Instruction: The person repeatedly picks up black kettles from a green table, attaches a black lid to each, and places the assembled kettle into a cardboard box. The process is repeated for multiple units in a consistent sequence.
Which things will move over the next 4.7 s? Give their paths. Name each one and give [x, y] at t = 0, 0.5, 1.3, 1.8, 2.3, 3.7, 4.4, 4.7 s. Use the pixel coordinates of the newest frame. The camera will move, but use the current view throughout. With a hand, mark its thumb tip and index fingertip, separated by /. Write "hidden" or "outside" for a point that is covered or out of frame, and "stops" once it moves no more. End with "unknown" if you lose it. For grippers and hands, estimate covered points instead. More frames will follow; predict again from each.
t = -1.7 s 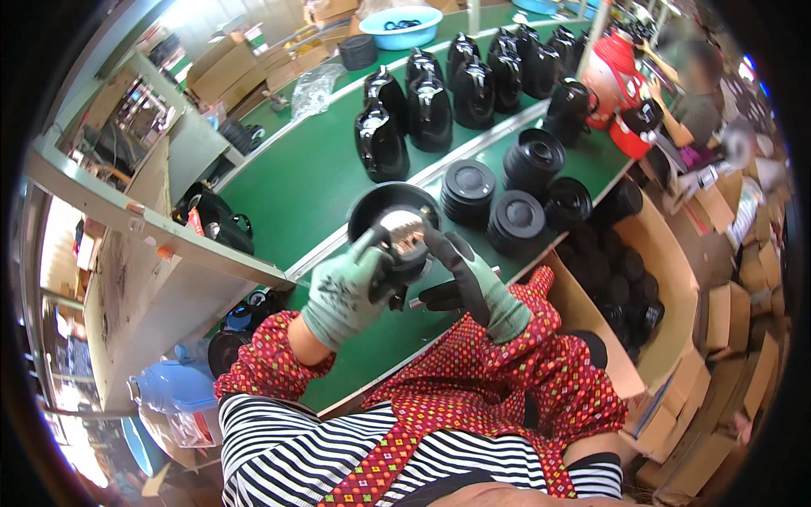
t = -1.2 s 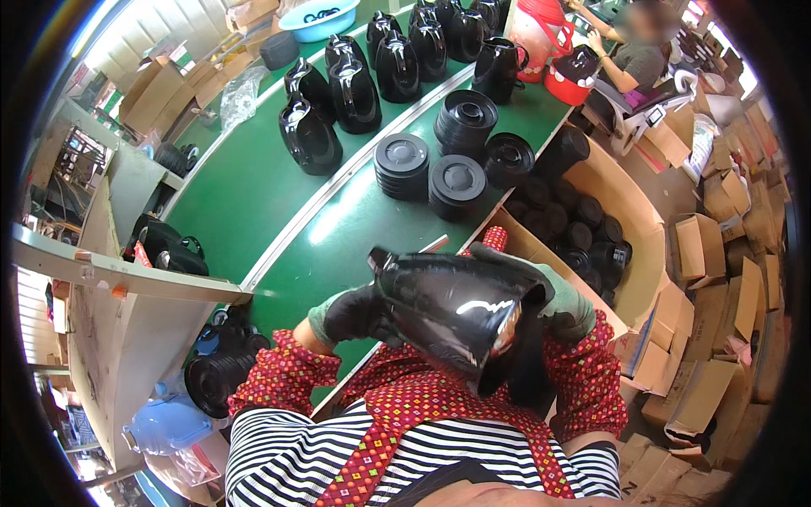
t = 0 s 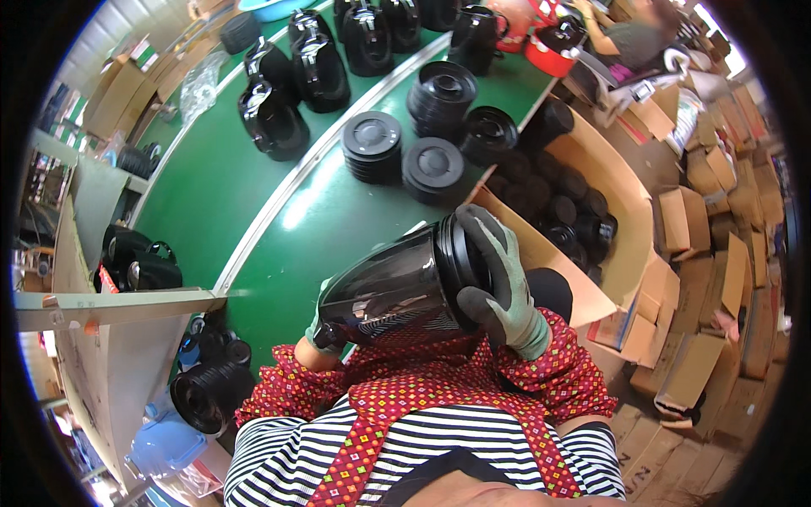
glossy black kettle: [393, 289] [438, 307] [472, 314] [473, 309] [475, 309] [501, 314] stops
round black lid: [466, 264] [530, 323] [549, 334] hidden hidden hidden hidden hidden
left hand: [379, 283]/[399, 262] [421, 284]/[452, 271] [433, 272]/[454, 255] [431, 261]/[436, 225] [430, 242]/[448, 210] [481, 304]/[522, 229] [454, 347]/[494, 308] [459, 351]/[486, 315]
right hand: [456, 299]/[468, 213] [498, 363]/[529, 273] [509, 355]/[554, 286] [528, 322]/[539, 265] [534, 295]/[507, 257] [487, 350]/[525, 291] [494, 354]/[505, 311] [488, 356]/[500, 318]

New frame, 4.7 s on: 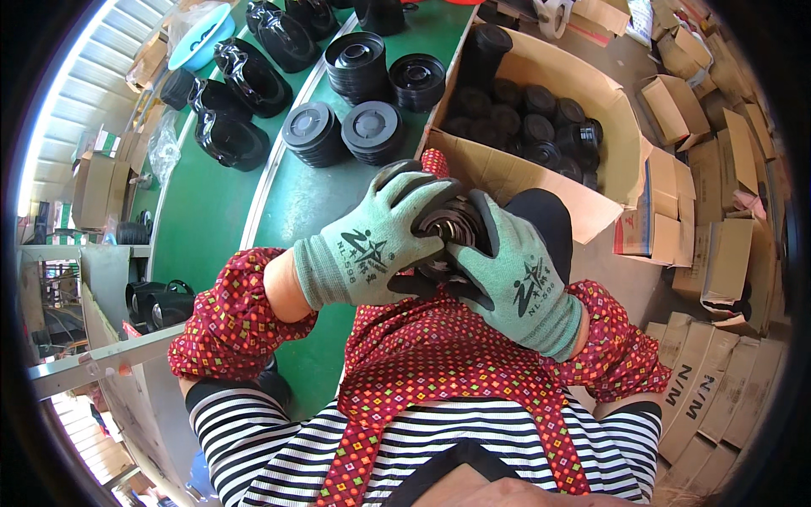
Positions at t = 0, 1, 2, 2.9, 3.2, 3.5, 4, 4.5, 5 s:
glossy black kettle: [450, 238] [514, 248] [474, 250] stops
round black lid: hidden [554, 202] [471, 214] stops
metal T-handle wrench: hidden [351, 223] [471, 174] [475, 189] [476, 193] [469, 196] [461, 199] [477, 177] [483, 195]
left hand: [423, 288]/[438, 244] [397, 272]/[365, 206] [460, 160]/[458, 115] [469, 215]/[497, 214] [482, 179]/[499, 158] [491, 190]/[494, 138] [455, 197]/[466, 170] [444, 152]/[459, 148] [461, 204]/[482, 160]
right hand: [458, 286]/[449, 242] [539, 191]/[540, 183] [463, 174]/[445, 160] [467, 191]/[464, 181] [465, 189]/[460, 176] [448, 202]/[443, 182] [482, 211]/[475, 177] [495, 185]/[487, 156] [470, 185]/[459, 183]

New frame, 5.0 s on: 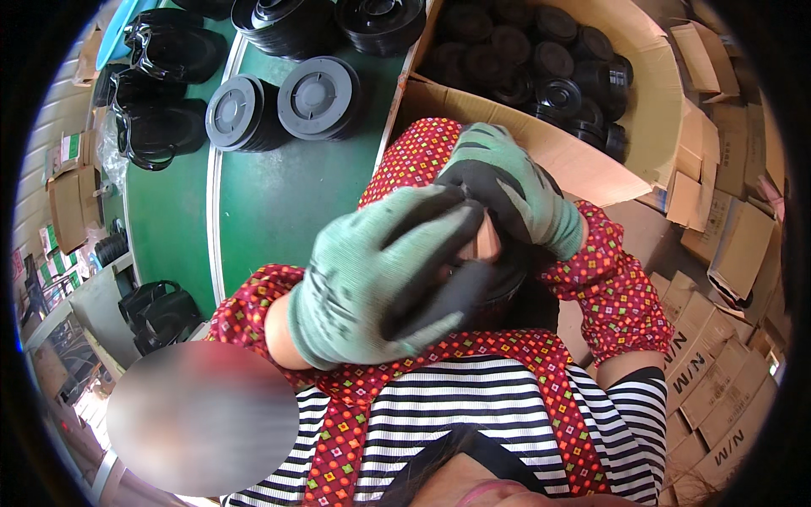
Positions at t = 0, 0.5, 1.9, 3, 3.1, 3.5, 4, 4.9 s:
glossy black kettle: [501, 298] [501, 298] [501, 298] [501, 298] [501, 298] [445, 312] [280, 236] [136, 127]
round black lid: [458, 265] [458, 265] [458, 265] [458, 265] [458, 265] [472, 241] hidden hidden
metal T-handle wrench: [479, 234] [469, 234] [425, 226] [284, 200] [280, 208] [305, 211] [300, 214] [290, 219]
left hand: [442, 276]/[479, 209] [425, 296]/[459, 230] [423, 245]/[425, 151] [273, 223]/[269, 204] [275, 228]/[270, 209] [314, 240]/[277, 215] [274, 306]/[257, 272] [159, 148]/[141, 176]
right hand: [462, 199]/[446, 185] [462, 208]/[450, 185] [411, 215]/[416, 189] unknown

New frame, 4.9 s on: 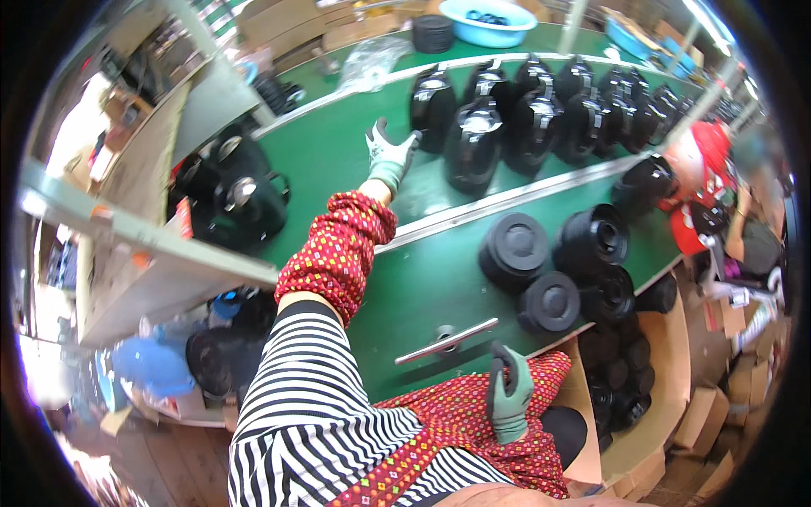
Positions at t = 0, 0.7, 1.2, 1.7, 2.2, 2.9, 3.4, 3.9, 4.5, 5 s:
glossy black kettle: [252, 209] [332, 185] [550, 403] [479, 428] [424, 365] [490, 421] [539, 459] [533, 453] [521, 446] [505, 463]
round black lid: [553, 300] [553, 300] [553, 300] [553, 300] [545, 286] [561, 482] [590, 491] [594, 490] [570, 486] [543, 493]
left hand: [409, 136]/[369, 120] [311, 194]/[300, 178] [480, 427]/[520, 427] [455, 398]/[486, 385] [423, 347]/[447, 329] [471, 401]/[497, 389] [503, 423]/[522, 383] [496, 430]/[518, 394] [485, 428]/[520, 389] [499, 441]/[529, 423]
right hand: [493, 365]/[497, 349] [487, 360]/[512, 331] [551, 409]/[542, 392] [547, 473]/[533, 409] [511, 296]/[550, 261] outside/[582, 446] [587, 506]/[608, 447] [568, 502]/[616, 451] [578, 490]/[587, 442] [590, 471]/[567, 432]

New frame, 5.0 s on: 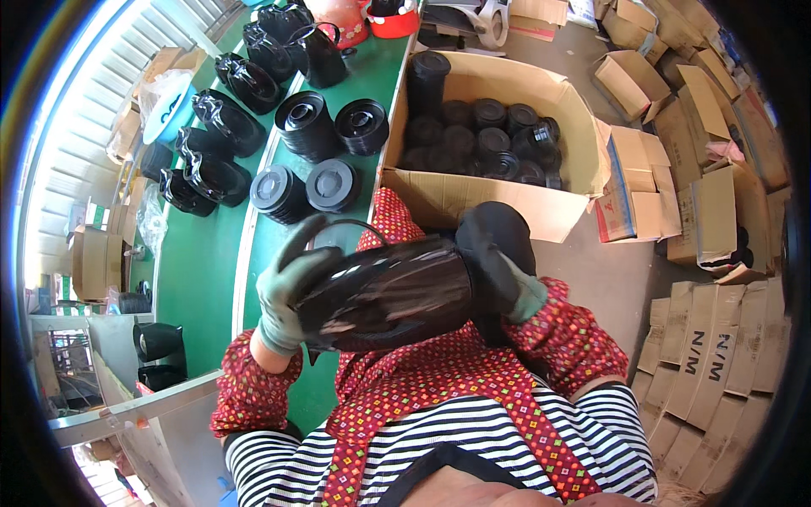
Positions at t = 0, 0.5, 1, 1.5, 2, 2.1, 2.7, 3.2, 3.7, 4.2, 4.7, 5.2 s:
glossy black kettle: [384, 294] [381, 282] [376, 283] [371, 271] [390, 268] [394, 269] [377, 241] [450, 286] [429, 298] [428, 283] stops
round black lid: [479, 273] [471, 263] [457, 247] hidden hidden hidden hidden [464, 241] [422, 265] stops
metal T-handle wrench: [303, 267] [303, 267] [303, 267] hidden hidden hidden hidden [316, 277] [337, 235] [423, 232] [417, 245] [412, 258]
left hand: [345, 287]/[341, 254] [338, 281]/[326, 252] [375, 295]/[365, 251] [339, 255]/[331, 222] [353, 319]/[379, 257] [358, 317]/[390, 264] [387, 303]/[359, 257] [326, 315]/[290, 280] [315, 276]/[307, 248] [400, 203]/[417, 169] [477, 272]/[493, 226] [491, 249]/[467, 189]
right hand: [464, 210]/[432, 219] [456, 219]/[413, 228] [444, 290]/[425, 215] [427, 248]/[417, 206] [424, 307]/[392, 263] [425, 309]/[401, 271] [462, 234]/[450, 200] [455, 245]/[451, 223] [445, 255]/[435, 242] [408, 216]/[393, 208] [410, 237]/[393, 224] [398, 249]/[381, 222]

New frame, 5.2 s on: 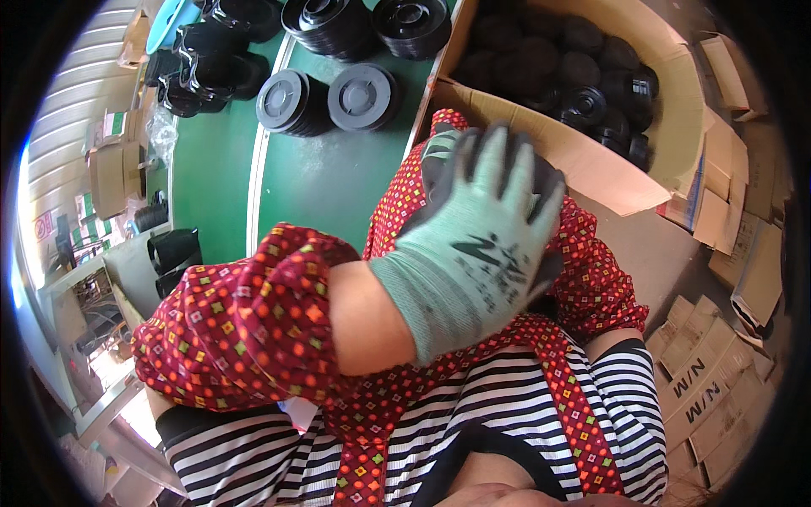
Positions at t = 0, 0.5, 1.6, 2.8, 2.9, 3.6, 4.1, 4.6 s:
glossy black kettle: [461, 269] [461, 269] [461, 269] [461, 269] [461, 269] [461, 269] [461, 269] [447, 260]
round black lid: [458, 228] [458, 228] [458, 228] [458, 228] [458, 228] [458, 228] [458, 228] [452, 207]
metal T-handle wrench: [451, 212] [446, 219] [478, 189] [469, 205] [469, 201] [464, 200] [470, 188] [331, 173]
left hand: [549, 268]/[546, 174] [433, 206]/[423, 135] [459, 185]/[480, 153] [444, 216]/[458, 191] [448, 211]/[461, 186] [452, 202]/[460, 193] [463, 189]/[473, 172] [320, 184]/[318, 188]
right hand: [435, 206]/[420, 167] [427, 194]/[434, 179] [478, 212]/[501, 168] [461, 227]/[499, 197] [458, 225]/[498, 195] [454, 231]/[486, 191] [458, 214]/[494, 166] [470, 244]/[470, 184]

